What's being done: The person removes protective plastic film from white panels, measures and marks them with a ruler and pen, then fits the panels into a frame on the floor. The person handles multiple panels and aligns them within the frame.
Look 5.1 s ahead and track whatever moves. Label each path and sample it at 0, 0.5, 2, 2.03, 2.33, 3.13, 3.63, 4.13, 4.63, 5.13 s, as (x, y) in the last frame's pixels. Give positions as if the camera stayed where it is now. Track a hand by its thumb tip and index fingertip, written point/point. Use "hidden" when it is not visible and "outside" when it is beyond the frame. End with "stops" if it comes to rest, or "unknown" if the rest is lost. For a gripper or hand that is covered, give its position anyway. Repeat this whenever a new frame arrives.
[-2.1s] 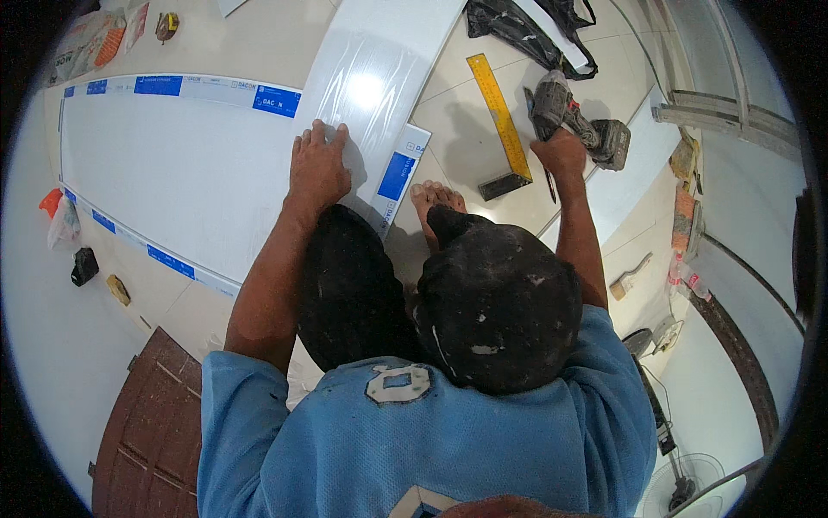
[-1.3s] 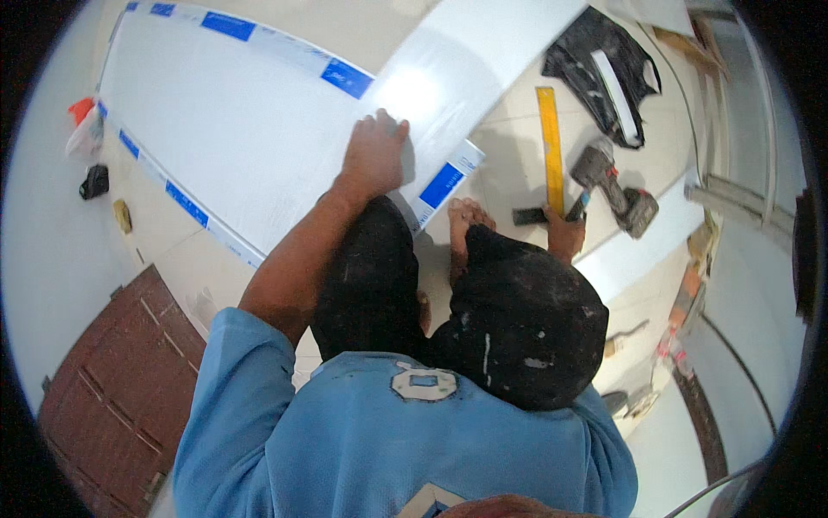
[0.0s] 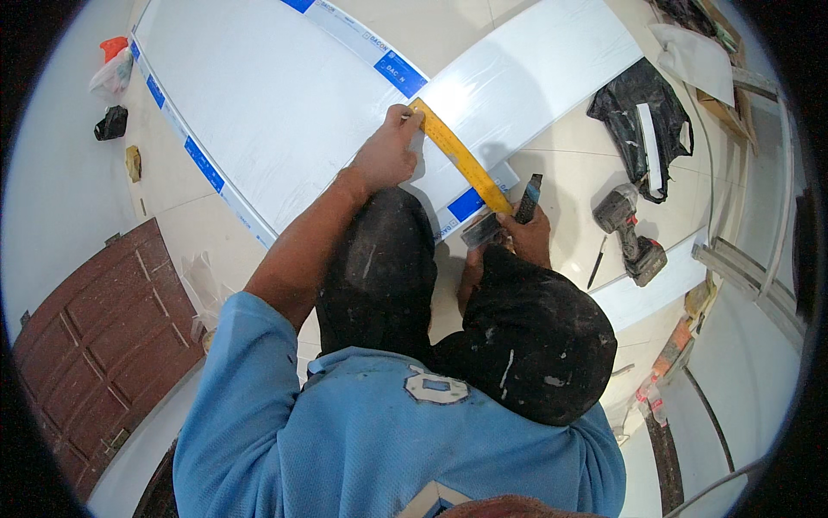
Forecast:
yellow try square: (462, 155) (453, 157) (448, 162) (447, 163) (445, 160) (445, 159) (445, 157) (446, 158) (451, 159) (455, 160)
utility knife: (528, 199) (520, 197) hidden hidden (544, 226) stops
black and white pen: (596, 263) (596, 263) (540, 214) (537, 206) (526, 191) (521, 190) (519, 189) (520, 190) (523, 182) (442, 88)
right hand: (500, 213)/(510, 208) (491, 213)/(499, 201) (524, 213)/(523, 204) (516, 203)/(515, 195) (495, 182)/(495, 178) (493, 181)/(493, 179) (493, 181)/(493, 179) (494, 182)/(493, 178) (494, 171)/(495, 166) (425, 96)/(421, 93)

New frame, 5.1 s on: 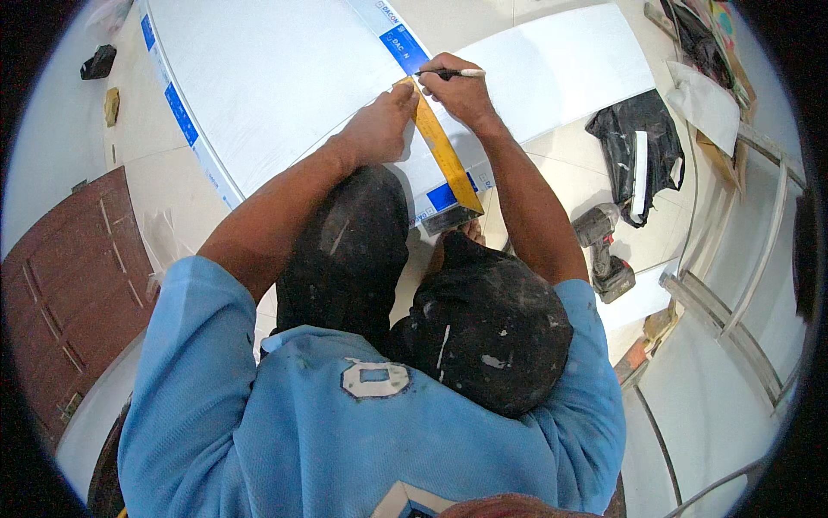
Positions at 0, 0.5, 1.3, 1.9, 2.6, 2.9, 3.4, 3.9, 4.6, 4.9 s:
utility knife: (530, 232) (530, 232) (530, 232) (530, 232) (530, 232) (530, 232) (530, 232) (530, 232) (530, 232) (528, 207)
black and white pen: (450, 73) (443, 73) (476, 91) (481, 214) (481, 212) (479, 211) (480, 214) (482, 213) (565, 238) (560, 247)
left hand: (398, 132)/(412, 94) (397, 132)/(409, 94) (393, 134)/(412, 93) (388, 136)/(407, 87) (389, 138)/(409, 86) (391, 137)/(410, 87) (394, 151)/(437, 121) (391, 154)/(434, 132) (383, 147)/(428, 129) (389, 148)/(435, 132)
right hand: (426, 78)/(422, 74) (424, 79)/(421, 76) (444, 83)/(443, 75) (452, 202)/(478, 191) (461, 197)/(478, 188) (460, 196)/(477, 188) (460, 197)/(477, 188) (463, 196)/(481, 187) (512, 233)/(530, 230) (508, 215)/(526, 213)

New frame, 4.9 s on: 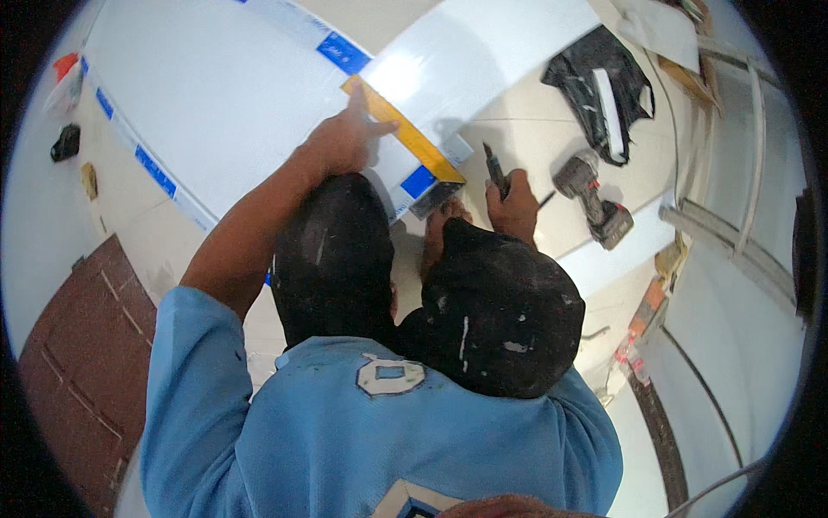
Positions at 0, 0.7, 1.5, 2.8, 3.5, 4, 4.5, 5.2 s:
yellow try square: (409, 135) (367, 106) (383, 120) (403, 136) (402, 138) (552, 176) (466, 364) (466, 364)
utility knife: (495, 171) (359, 85) (393, 116) (442, 155) (445, 161) (558, 217) (540, 239) (540, 239)
white plastic panel: (442, 78) (442, 78) (442, 78) (442, 78) (442, 78) (415, 91) (306, 150) (287, 233)
left hand: (351, 152)/(390, 124) (360, 152)/(382, 131) (363, 142)/(389, 125) (356, 131)/(390, 118) (353, 137)/(386, 122) (343, 112)/(318, 111) (279, 77)/(272, 90) (243, 163)/(254, 174)
right hand: (484, 185)/(501, 179) (380, 110)/(386, 95) (414, 134)/(418, 125) (451, 170)/(456, 161) (435, 183)/(456, 163) (535, 215)/(542, 213) (582, 131)/(603, 117) (564, 92)/(576, 108)

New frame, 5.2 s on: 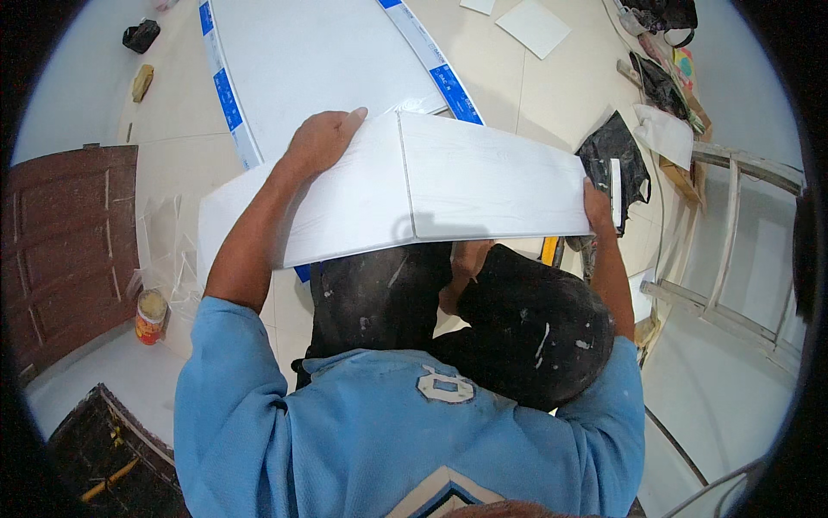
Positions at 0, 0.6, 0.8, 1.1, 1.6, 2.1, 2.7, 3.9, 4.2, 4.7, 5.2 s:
white plastic panel: (349, 194) (371, 143) (355, 176) (329, 157) (447, 11) (316, 90) (357, 103) outside outside outside outside
white plastic panel offcut: hidden hidden hidden hidden hidden (642, 111) (552, 105) (478, 93) (488, 95) stops
left hand: (354, 114)/(343, 134) (366, 66)/(343, 91) (325, 108)/(313, 129) (285, 94)/(282, 131) outside (300, 9)/(280, 39) (322, 48)/(304, 75) outside outside outside outside
right hand: (579, 171)/(583, 189) (679, 126)/(684, 152) (639, 158)/(648, 179) (582, 156)/(576, 175) (642, 142)/(638, 127) (743, 143)/(753, 171) (624, 184)/(608, 195) (641, 7)/(636, 6) outside outside outside

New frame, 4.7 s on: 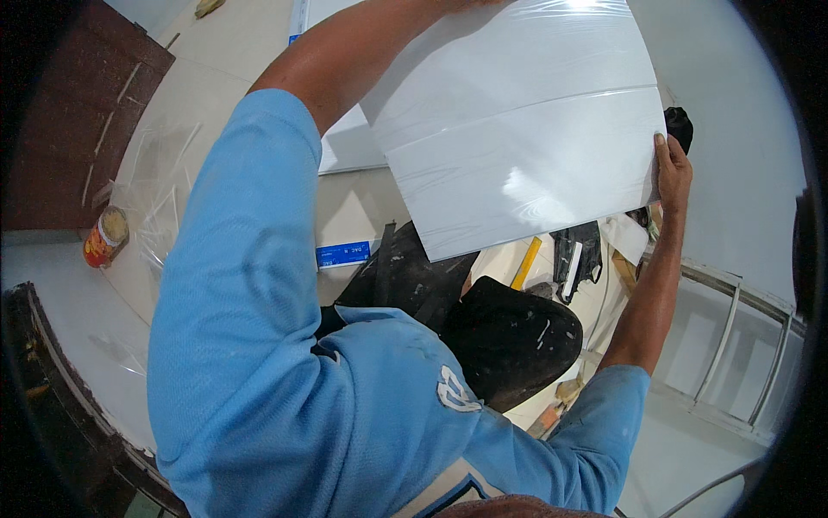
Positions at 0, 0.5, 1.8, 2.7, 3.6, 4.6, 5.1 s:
white plastic panel: (511, 62) (527, 74) (502, 78) (377, 104) (634, 74) outside outside
white plastic panel offcut: (530, 168) (525, 167) (553, 178) (565, 202) (568, 166) stops
left hand: outside outside outside (310, 80)/(312, 97) (473, 68)/(472, 101) outside/(357, 22) outside
right hand: (659, 137)/(655, 137) (656, 141)/(655, 139) (677, 169)/(675, 169) (558, 258)/(547, 257) (623, 72)/(619, 65) outside outside

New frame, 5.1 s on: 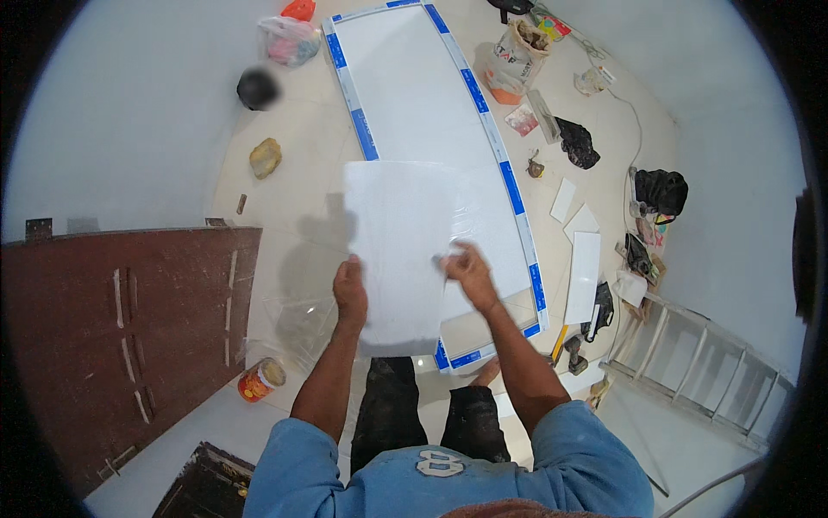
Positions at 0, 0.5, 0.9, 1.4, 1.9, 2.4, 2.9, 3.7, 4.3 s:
white plastic panel: (399, 253) (398, 285) (536, 330) (549, 367) (541, 366) (553, 361) stops
door frame with blue tape and white panels: (433, 129) (433, 129) (433, 129) (433, 129) (461, 243) (442, 250) (448, 269) (452, 243) (445, 237)
white film-covered infill panel: hidden hidden (461, 274) (461, 274) (461, 274) (461, 274) (463, 281) (473, 285) (475, 291)
left hand: (353, 257)/(365, 266) (341, 300)/(350, 307) (402, 342)/(404, 349) (457, 348)/(453, 352) (446, 335)/(443, 338) (427, 339)/(419, 342) (428, 327)/(406, 331) (443, 277)/(441, 257) (444, 262)/(447, 245)
right hand: (447, 260)/(457, 247) (433, 311)/(440, 325) (534, 359)/(527, 370) (539, 386)/(527, 387) (530, 383)/(519, 385) (516, 354)/(515, 352) (467, 302)/(467, 306) (474, 305)/(471, 307) (474, 313)/(474, 319)

